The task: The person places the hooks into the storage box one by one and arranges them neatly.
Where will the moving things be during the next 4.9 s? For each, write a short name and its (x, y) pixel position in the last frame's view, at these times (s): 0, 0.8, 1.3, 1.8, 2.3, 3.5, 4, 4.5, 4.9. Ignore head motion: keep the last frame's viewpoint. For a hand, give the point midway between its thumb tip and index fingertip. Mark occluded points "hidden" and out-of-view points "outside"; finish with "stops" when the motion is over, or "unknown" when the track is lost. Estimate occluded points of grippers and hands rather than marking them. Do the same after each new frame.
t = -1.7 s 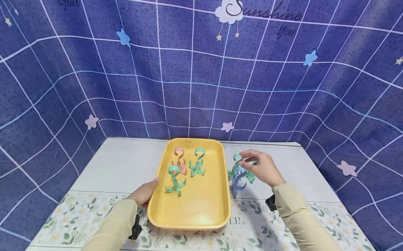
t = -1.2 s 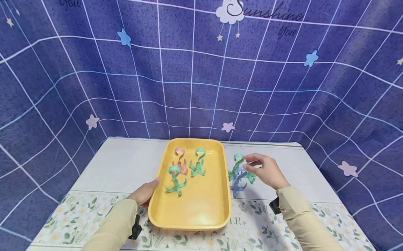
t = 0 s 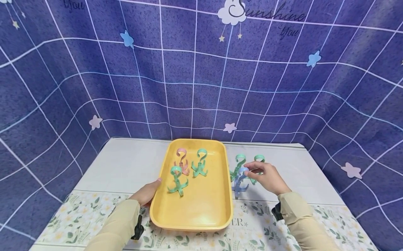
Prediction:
blue plastic claw hook: (240, 181) (240, 181) (242, 181) (243, 180) (246, 175) (238, 169) (232, 169) (227, 170) (223, 172)
right hand: (240, 170) (238, 171) (240, 170) (242, 168) (245, 165) (238, 156) (231, 155) (226, 156) (219, 159)

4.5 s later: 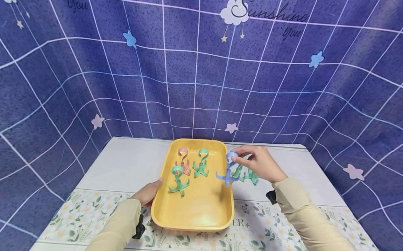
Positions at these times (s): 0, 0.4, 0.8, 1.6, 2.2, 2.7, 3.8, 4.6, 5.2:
blue plastic claw hook: (229, 170) (224, 172) (220, 174) (215, 177) (210, 179) (207, 181) (203, 183) (200, 183) (199, 183)
right hand: (227, 157) (221, 159) (217, 161) (211, 165) (206, 167) (203, 169) (199, 171) stops

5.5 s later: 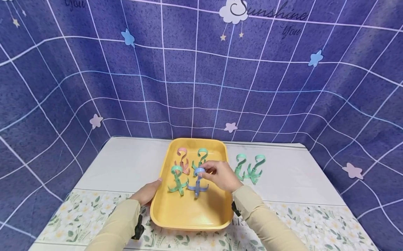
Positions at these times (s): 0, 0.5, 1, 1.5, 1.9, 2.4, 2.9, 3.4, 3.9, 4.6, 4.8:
right hand: (195, 172) (195, 172) (195, 172) (195, 172) (196, 171) (201, 168) (205, 166) (210, 164) (218, 160) (231, 155) (235, 153)

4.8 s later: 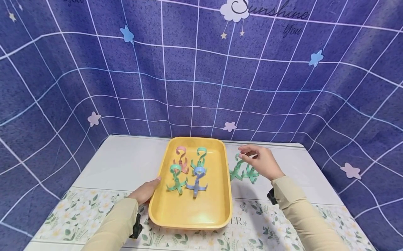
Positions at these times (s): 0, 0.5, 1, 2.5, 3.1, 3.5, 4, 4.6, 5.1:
green plastic claw hook: (253, 173) (253, 173) (253, 173) (253, 169) (255, 171) (258, 172) (260, 170) (256, 166) (249, 168)
right hand: (235, 153) (246, 152) (252, 151) (256, 158) (259, 159) (262, 159) (262, 156) (258, 152) (251, 153)

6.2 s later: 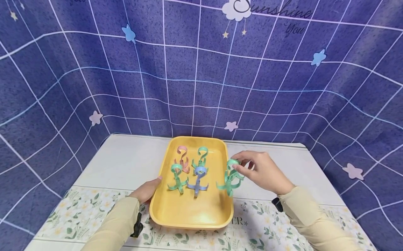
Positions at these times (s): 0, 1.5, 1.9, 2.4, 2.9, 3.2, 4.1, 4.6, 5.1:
green plastic claw hook: (229, 179) (193, 193) (183, 196) (177, 199) stops
right hand: (228, 164) (189, 179) (181, 182) (174, 187) (172, 189) (170, 190) (172, 187) (183, 179) (198, 173)

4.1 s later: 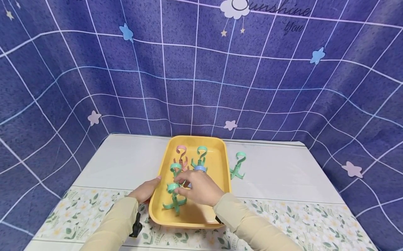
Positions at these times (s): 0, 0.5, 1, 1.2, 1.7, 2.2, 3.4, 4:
right hand: (171, 187) (182, 178) (197, 173) (205, 169) (219, 166) (230, 159) (238, 155) (237, 157)

